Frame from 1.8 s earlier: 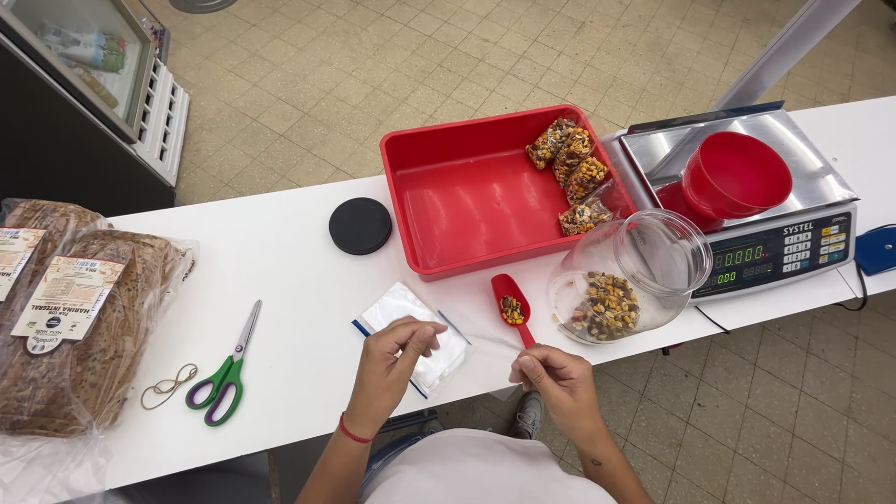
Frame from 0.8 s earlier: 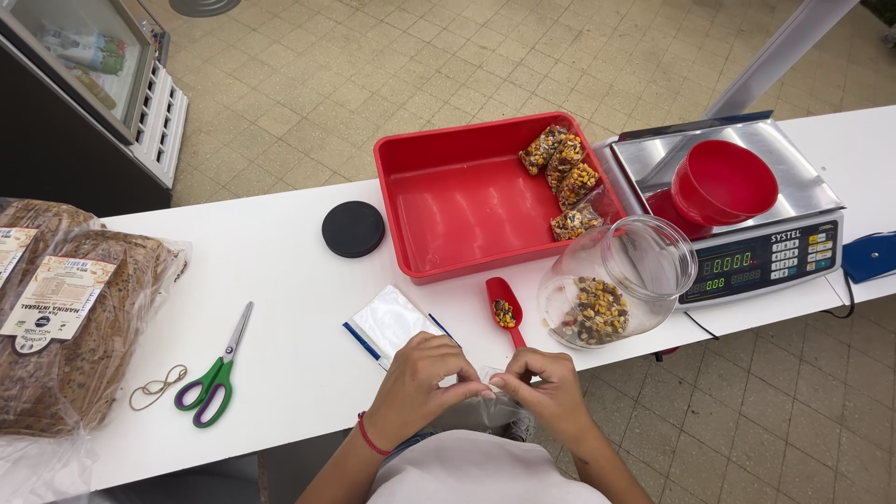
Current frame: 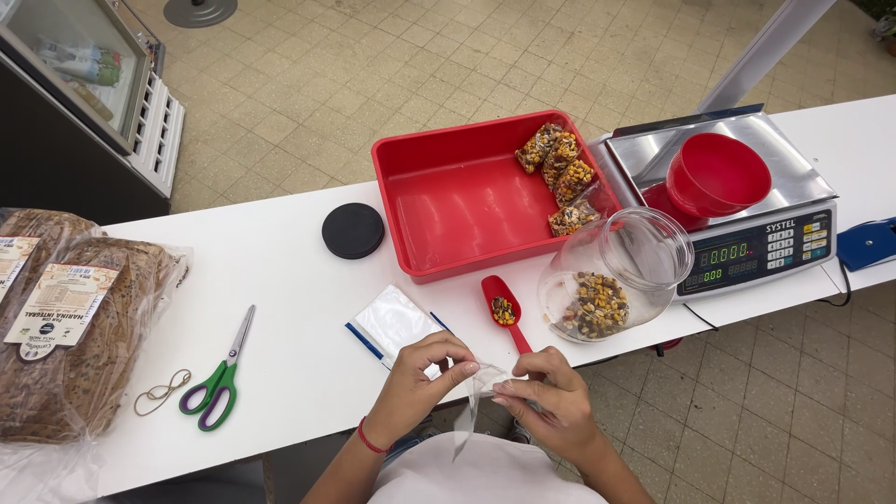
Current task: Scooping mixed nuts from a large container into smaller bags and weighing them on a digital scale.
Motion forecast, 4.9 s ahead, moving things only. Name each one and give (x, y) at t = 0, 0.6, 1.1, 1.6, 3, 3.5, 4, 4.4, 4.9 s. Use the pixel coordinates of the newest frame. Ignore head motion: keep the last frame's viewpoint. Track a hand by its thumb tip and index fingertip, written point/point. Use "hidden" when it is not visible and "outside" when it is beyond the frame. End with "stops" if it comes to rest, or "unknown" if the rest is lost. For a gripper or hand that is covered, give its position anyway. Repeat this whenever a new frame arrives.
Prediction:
small clear plastic bag: (473, 399) (463, 416) (468, 393) (475, 382) (456, 361) (469, 349) (518, 286) (515, 244) (611, 273)
red plastic scoop: (504, 309) (504, 309) (504, 309) (504, 309) (507, 344) (499, 330) (654, 260) (611, 303) (713, 321)
large clear plastic jar: (613, 276) (613, 276) (613, 276) (613, 276) (613, 276) (613, 276) (628, 270) (582, 317) (557, 371)
left hand: (476, 365)/(477, 370) (479, 369)/(486, 375) (475, 364)/(474, 374) (487, 408)/(488, 372) (448, 372)/(448, 358) (492, 360)/(482, 332) (514, 269)/(515, 272) (524, 225)/(525, 225) (615, 274)/(611, 275)
right hand: (497, 396)/(497, 386) (481, 411)/(487, 404) (460, 423)/(469, 408) (469, 414)/(448, 393) (554, 351)/(550, 338) (553, 329)/(535, 328) (711, 287)/(700, 281) (657, 331)/(651, 330) (766, 356)/(751, 335)

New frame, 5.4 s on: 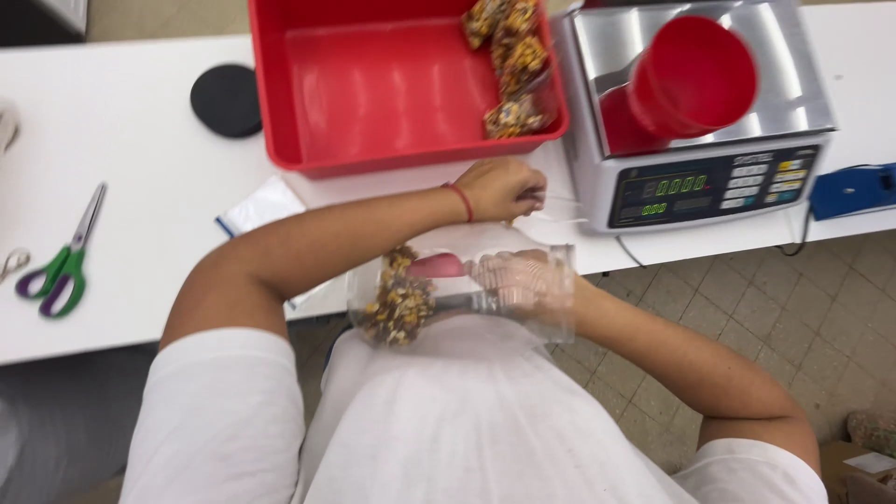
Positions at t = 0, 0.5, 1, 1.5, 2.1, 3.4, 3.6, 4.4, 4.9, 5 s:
small clear plastic bag: (549, 210) (550, 209) (518, 198) (522, 185) (520, 169) (517, 160) (524, 147) (510, 142) (500, 165) (494, 166)
red plastic scoop: (445, 266) (435, 316) (509, 267) (551, 258) (603, 228) (566, 162) (555, 155) (550, 77) (537, 106) (575, 100)
large clear plastic jar: (459, 291) (462, 288) (446, 276) (445, 266) (453, 261) (452, 269) (452, 267) (444, 261) (435, 274) (431, 276)
left hand: (539, 208)/(533, 199) (536, 204)/(533, 201) (518, 189)/(514, 184) (536, 178)/(542, 176) (537, 162)/(537, 150) (522, 181)/(543, 129) (527, 178)/(542, 92) (523, 190)/(523, 76) (511, 205)/(525, 149) (509, 211)/(529, 159)
right hand: (484, 305)/(493, 285) (468, 314)/(456, 316) (567, 259)/(557, 251) (654, 221)/(607, 234) (715, 208)/(671, 214) (660, 153)/(627, 159) (642, 130)/(613, 143) (521, 70)/(508, 73) (529, 119)/(503, 107) (619, 106)/(564, 90)

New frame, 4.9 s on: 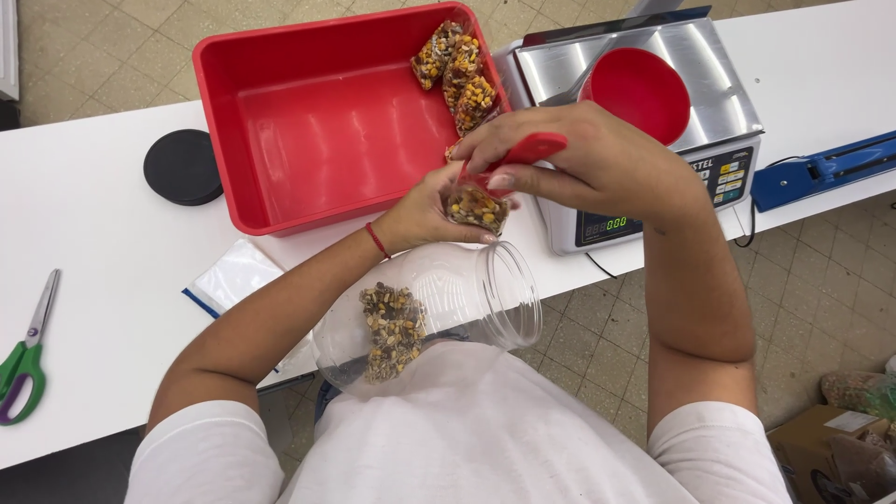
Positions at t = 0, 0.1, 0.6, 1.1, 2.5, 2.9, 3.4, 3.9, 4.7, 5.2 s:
small clear plastic bag: (475, 206) (470, 209) (473, 210) (487, 209) (459, 198) (446, 193) (427, 192) (463, 209) (453, 200) (445, 196)
red plastic scoop: (507, 161) (542, 156) (428, 307) (399, 347) (615, 156) (544, 154) (612, 215) (389, 311) (489, 287) (516, 273)
large clear plastic jar: (424, 315) (420, 318) (410, 318) (420, 324) (410, 316) (404, 317) (388, 310) (405, 321) (405, 313) (403, 311)
left hand: (491, 242)/(496, 188) (490, 250)/(502, 199) (494, 247)/(497, 188) (506, 247)/(507, 192) (479, 230)/(479, 155) (472, 222)/(465, 148) (450, 233)/(448, 186) (488, 249)/(483, 195) (476, 236)/(471, 187) (467, 232)/(462, 186)
right hand: (503, 178)/(476, 166) (586, 162)/(530, 146) (471, 328)/(465, 310) (427, 351)/(424, 345) (729, 116)/(683, 139) (637, 95)/(617, 118) (697, 194)/(673, 197) (432, 326)/(426, 308) (549, 261)/(534, 269) (584, 218)/(556, 242)

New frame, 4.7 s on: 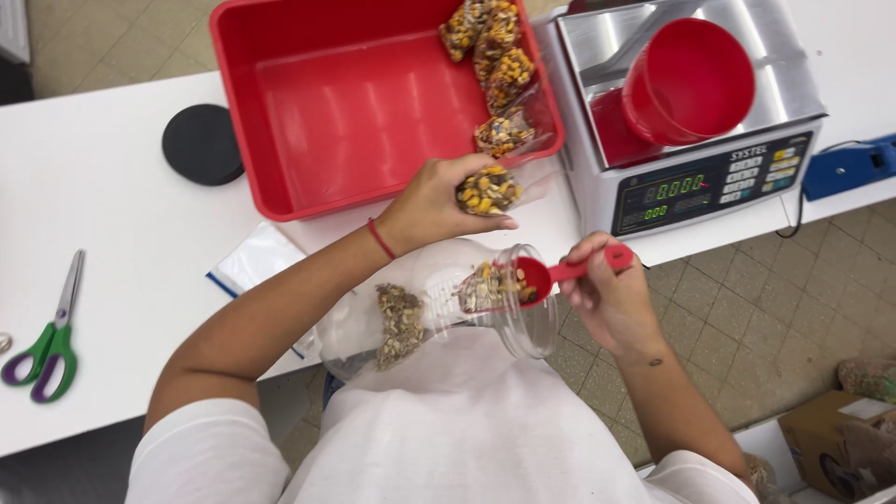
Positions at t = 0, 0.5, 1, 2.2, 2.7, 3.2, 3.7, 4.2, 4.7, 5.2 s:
small clear plastic bag: (489, 190) (480, 186) (480, 189) (596, 176) (751, 54) (695, 107) stops
red plastic scoop: (521, 281) (552, 269) (649, 171) (701, 157) (821, 44) (798, 134) outside (811, 255) (515, 252) (526, 324)
large clear plastic jar: (434, 308) (433, 307) (431, 312) (473, 312) (517, 292) (539, 286) (565, 273) (584, 274) (562, 286) (564, 291)
left hand: (511, 229)/(507, 176) (502, 225)/(499, 175) (497, 219)/(497, 165) (550, 237)/(565, 215) (548, 191)/(576, 219) (547, 183)/(577, 213) (566, 182)/(584, 202) (608, 241)/(616, 215) (659, 255)/(624, 244) (664, 257)/(623, 250)
right hand: (589, 257)/(570, 264) (630, 213)/(598, 238) (783, 125)/(727, 150) (668, 165)/(648, 146) (809, 39)/(795, 28) (749, 136)/(730, 124) outside outside (599, 286)/(595, 276) (575, 315)/(550, 308)

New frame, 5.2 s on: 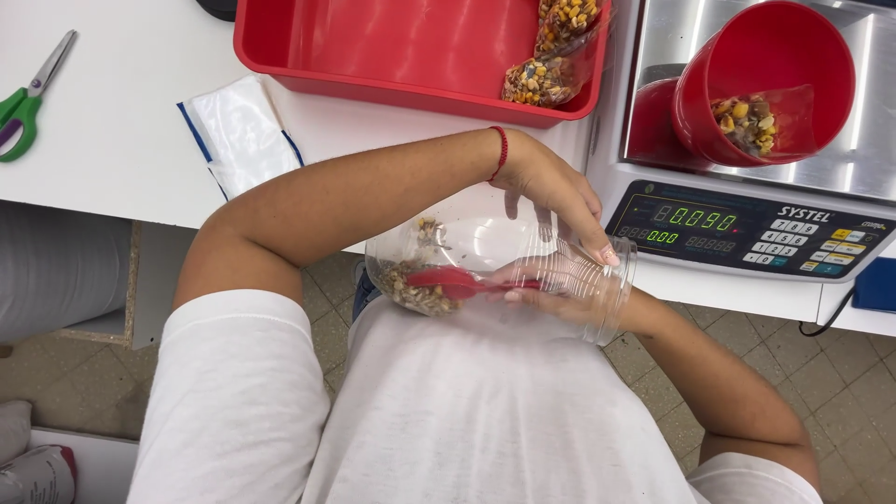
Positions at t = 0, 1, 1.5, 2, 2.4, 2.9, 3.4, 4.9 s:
red plastic scoop: (451, 284) (579, 261) (689, 233) (859, 211) (876, 181) (883, 148) outside (885, 283)
large clear plastic jar: (497, 263) (492, 254) (505, 229) (507, 227) (511, 189) (499, 186) (494, 188) (505, 169)
left hand: (611, 266)/(587, 252) (597, 242)/(590, 227) (519, 221)/(587, 175) (501, 142)/(558, 159) (541, 87)/(573, 121) (525, 80)/(560, 115) (508, 78)/(543, 113) (727, 92)/(744, 103)
right hand: (504, 297)/(485, 280) (653, 248)/(648, 245) (786, 256)/(775, 243) outside outside (883, 206)/outside outside outside

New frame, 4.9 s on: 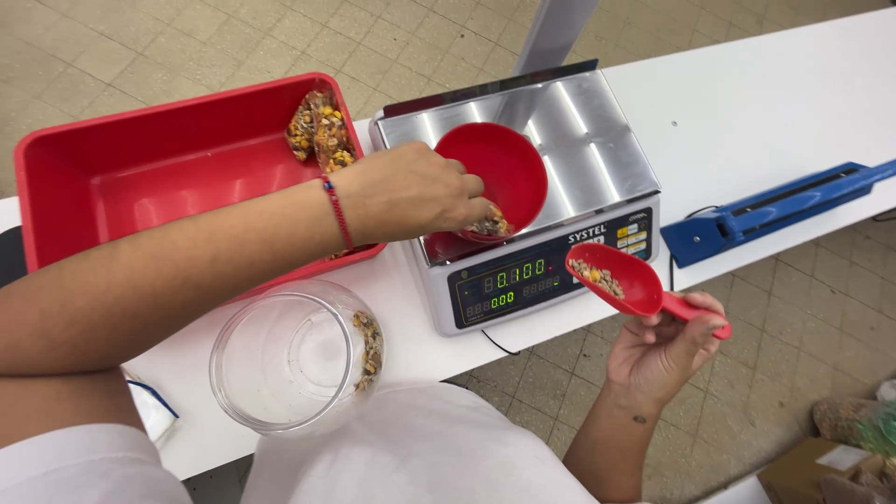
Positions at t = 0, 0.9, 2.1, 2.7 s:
small clear plastic bag: (487, 221) (274, 161) (309, 167) (316, 159)
red plastic scoop: (630, 284) (554, 270) (521, 297) (514, 307)
left hand: (449, 205)/(466, 206) (263, 121)/(251, 135) (307, 184)/(288, 136) (319, 189)/(285, 121)
right hand: (720, 326)/(693, 302) (638, 283)/(622, 265) (600, 306)/(584, 286) (590, 317)/(574, 296)

